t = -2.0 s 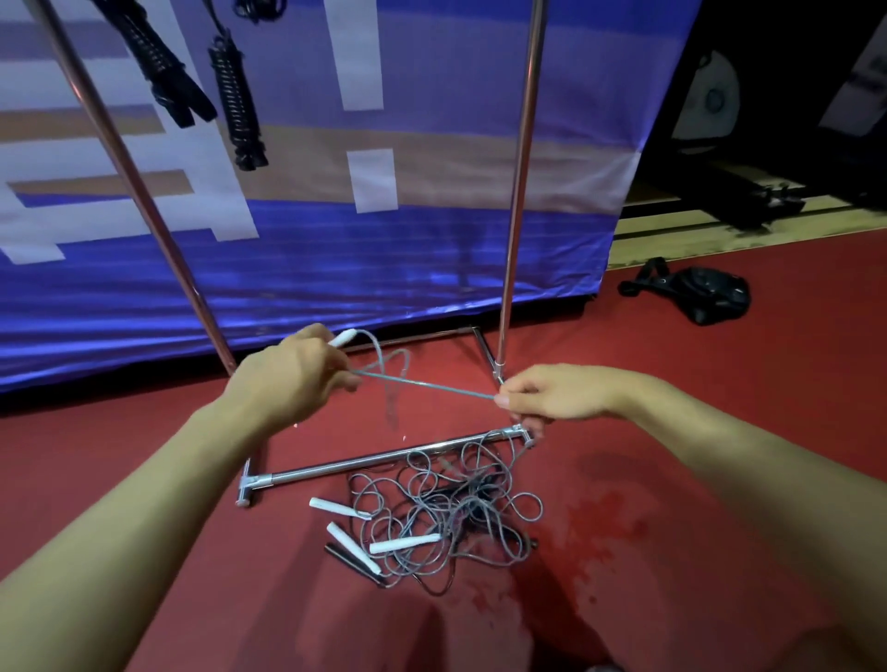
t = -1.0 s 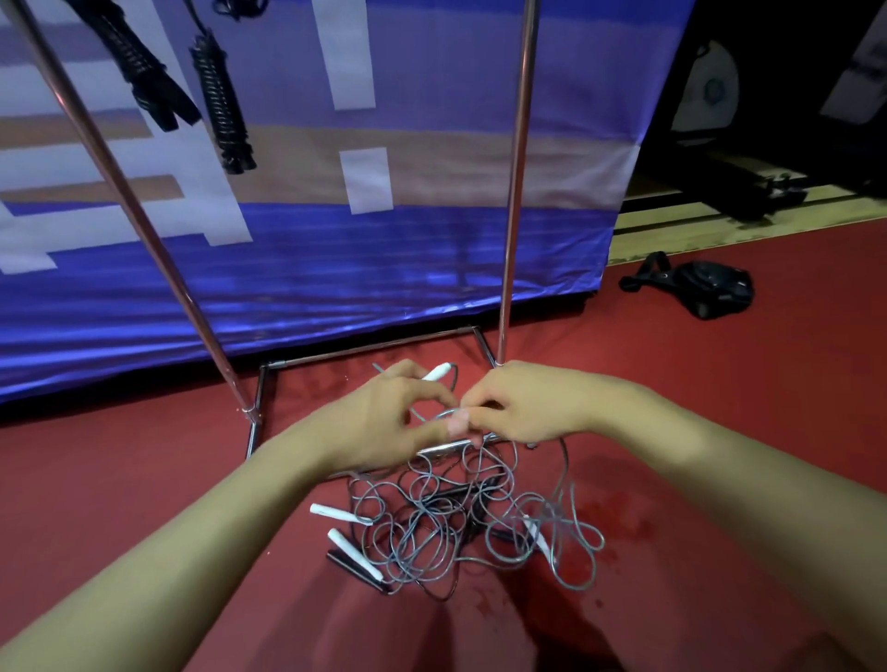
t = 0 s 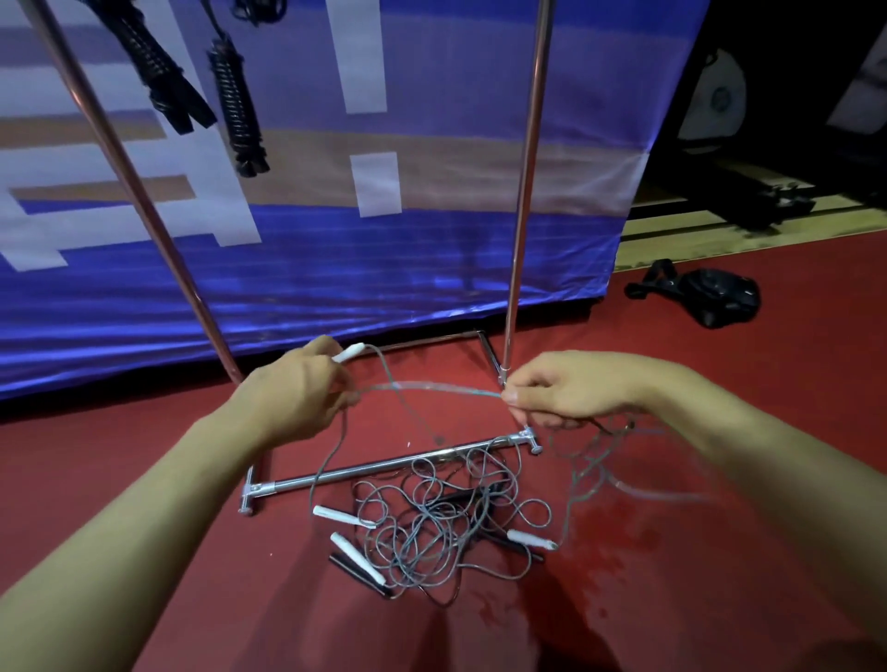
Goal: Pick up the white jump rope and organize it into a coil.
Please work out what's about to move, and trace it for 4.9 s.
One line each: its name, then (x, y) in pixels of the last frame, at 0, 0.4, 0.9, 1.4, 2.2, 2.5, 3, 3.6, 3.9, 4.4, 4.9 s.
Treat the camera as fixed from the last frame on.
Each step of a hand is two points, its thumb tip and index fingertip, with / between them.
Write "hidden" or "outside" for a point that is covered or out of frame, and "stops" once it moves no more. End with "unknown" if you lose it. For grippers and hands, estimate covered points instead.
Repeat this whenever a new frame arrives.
gray jump rope with white handles: (437, 388) (458, 407) (483, 432) (492, 423) (481, 410) (475, 400) (428, 382) (441, 399) (450, 369) (415, 354) (448, 390)
left hand: (359, 400)/(352, 398) (449, 404)/(441, 411) (396, 438)/(414, 379) (487, 449)/(480, 427) (481, 433)/(472, 435) (455, 405)/(429, 421) (391, 376)/(388, 390) (387, 362)/(377, 379) (338, 352)/(339, 363) (360, 336)/(349, 349) (435, 382)/(423, 397)
right hand: (499, 394)/(525, 422) (455, 398)/(476, 425) (483, 403)/(513, 432) (487, 408)/(497, 440) (470, 360)/(501, 389) (480, 359)/(503, 390) (532, 400)/(543, 403) (473, 384)/(473, 404) (503, 391)/(546, 431) (460, 385)/(468, 401) (435, 365)/(453, 390)

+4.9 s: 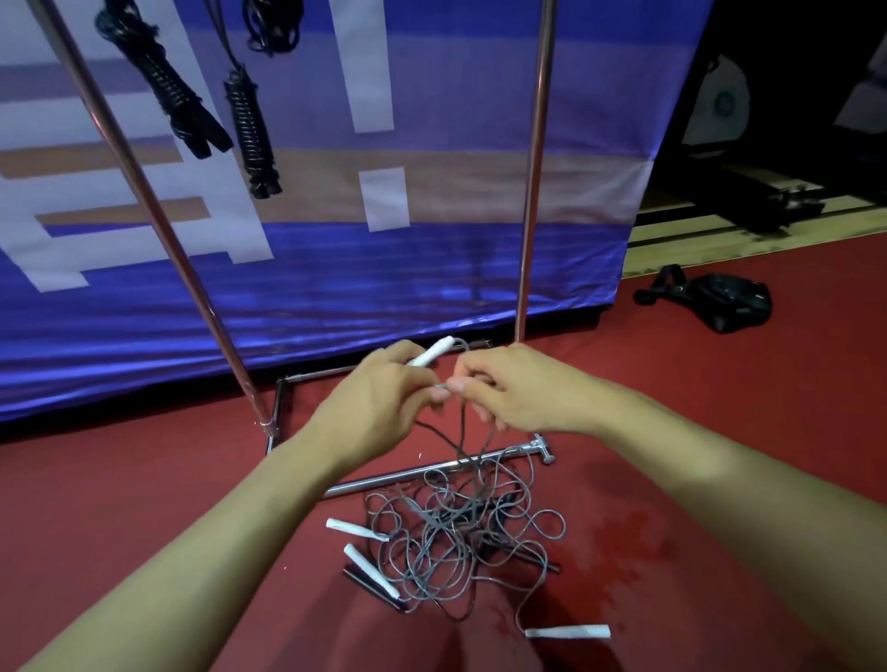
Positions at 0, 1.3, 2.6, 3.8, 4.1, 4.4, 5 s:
gray jump rope with white handles: (460, 402) (416, 390) (437, 386) (465, 397) (448, 379) (427, 368) (440, 378)
left hand: (447, 394)/(435, 409) (351, 393)/(339, 393) (398, 391)/(400, 377) (478, 414)/(474, 396) (419, 378)/(410, 380) (381, 376)/(381, 357) (394, 366)/(388, 369)
right hand: (447, 377)/(466, 402) (500, 383)/(526, 410) (506, 390)/(549, 412) (469, 373)/(494, 408) (486, 382)/(531, 400) (494, 382)/(523, 408) (494, 416)/(532, 430)

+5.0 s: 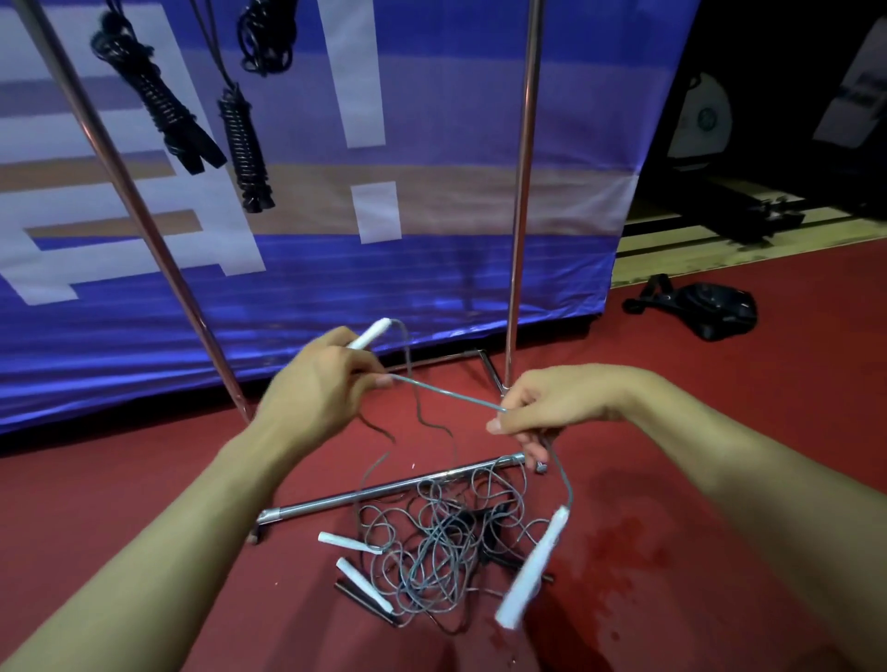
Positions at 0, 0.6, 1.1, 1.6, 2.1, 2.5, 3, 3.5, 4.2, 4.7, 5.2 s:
gray jump rope with white handles: (431, 389) (453, 391) (456, 394) (450, 391) (469, 378) (467, 371) (438, 317) (424, 320) (382, 318) (354, 325) (403, 356)
left hand: (385, 378)/(380, 381) (454, 419)/(457, 392) (445, 387)/(437, 388) (393, 365)/(388, 337) (477, 378)/(476, 332) (484, 390)/(479, 412) (453, 333)/(464, 332) (456, 328)/(448, 349) (408, 311)/(426, 350) (376, 320)/(381, 341) (426, 350)/(402, 382)
right hand: (485, 427)/(522, 441) (457, 374)/(466, 411) (448, 387)/(461, 422) (483, 325)/(473, 374) (457, 330)/(466, 377) (485, 299)/(501, 355) (449, 359)/(442, 333) (436, 367)/(420, 350) (427, 404)/(414, 422) (435, 458)/(455, 461) (484, 440)/(527, 445)

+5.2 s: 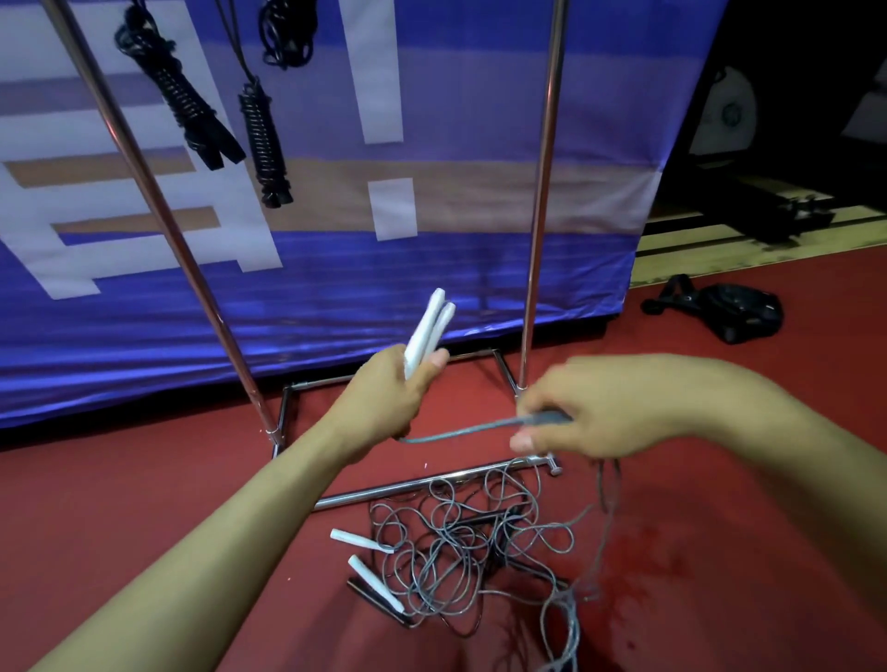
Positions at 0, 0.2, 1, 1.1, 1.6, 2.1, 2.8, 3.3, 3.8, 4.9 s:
gray jump rope with white handles: (421, 355) (466, 392) (492, 410) (505, 416) (449, 360) (467, 380) (421, 339) (398, 315) (448, 400) (465, 414)
left hand: (445, 349)/(420, 382) (485, 390)/(476, 431) (510, 442)/(489, 456) (522, 451)/(495, 460) (468, 378)/(456, 364) (448, 436)/(495, 385) (435, 358)/(434, 359) (417, 331)/(410, 349) (474, 366)/(463, 421) (463, 399)/(439, 418)
right hand: (506, 443)/(550, 449) (506, 360)/(520, 360) (506, 339)/(522, 359) (502, 351)/(520, 370) (456, 367)/(452, 390) (473, 340)/(524, 388) (466, 392)/(465, 400) (455, 409)/(436, 387) (466, 363)/(474, 355) (498, 363)/(518, 393)

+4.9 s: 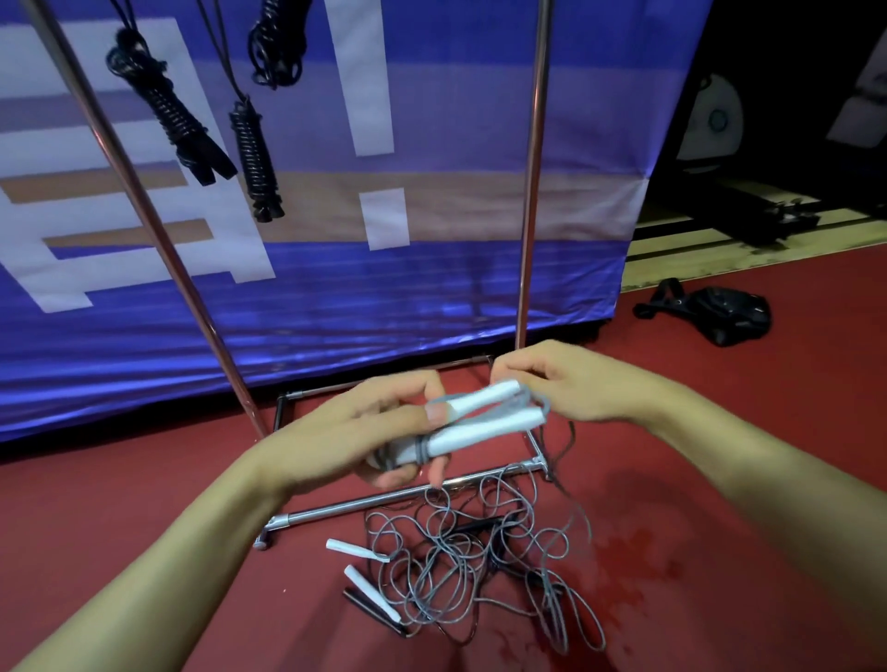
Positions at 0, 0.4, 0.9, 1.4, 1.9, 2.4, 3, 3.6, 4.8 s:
gray jump rope with white handles: (455, 425) (386, 342) (369, 345) (388, 369) (416, 388) (412, 396) (462, 441) (435, 376) (451, 442)
left hand: (451, 412)/(428, 430) (370, 339)/(380, 360) (360, 340)/(362, 366) (353, 368)/(370, 385) (416, 386)/(413, 414) (439, 439)/(399, 430) (466, 458)/(448, 479) (420, 372)/(436, 322) (464, 466)/(418, 464)
right hand: (487, 374)/(507, 402) (489, 385)/(491, 413) (466, 401)/(473, 392) (459, 386)/(457, 383) (485, 352)/(474, 355) (465, 373)/(467, 369) (476, 370)/(501, 403) (470, 364)/(461, 390) (449, 366)/(459, 362)

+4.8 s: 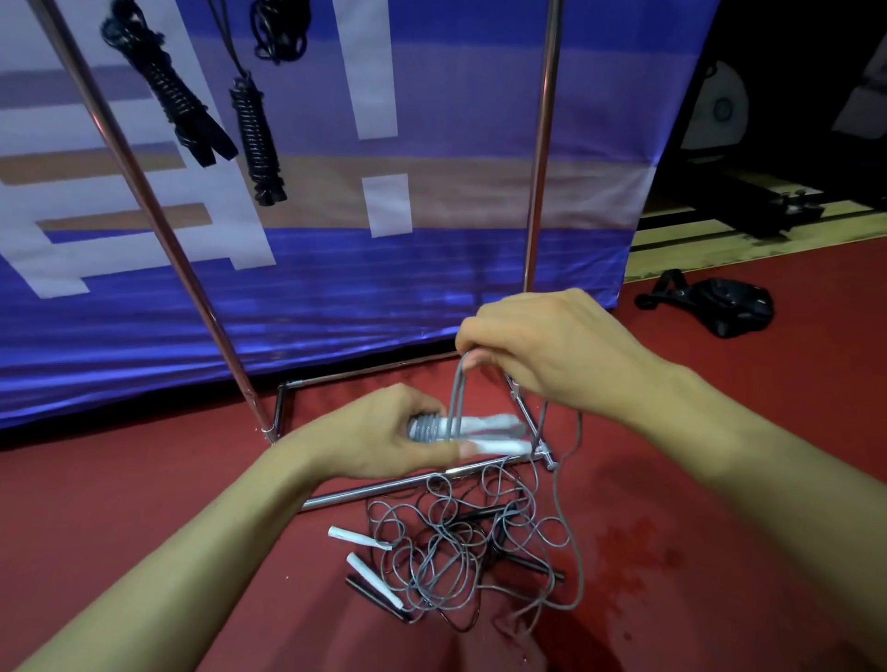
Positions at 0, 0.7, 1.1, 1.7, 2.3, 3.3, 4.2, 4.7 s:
gray jump rope with white handles: (462, 431) (435, 359) (413, 362) (465, 433) (426, 395) (432, 374) (463, 439) (463, 453)
left hand: (474, 455)/(427, 452) (426, 359)/(424, 374) (414, 369)/(400, 374) (479, 453)/(446, 454) (419, 401)/(436, 363) (450, 389)/(424, 370) (477, 453)/(440, 459) (472, 459)/(443, 473)
right hand: (461, 353)/(470, 350) (459, 403)/(463, 409) (450, 401)/(459, 417) (463, 394)/(468, 393) (469, 358)/(468, 382) (490, 390)/(479, 407) (501, 423)/(492, 412) (505, 381)/(497, 404)

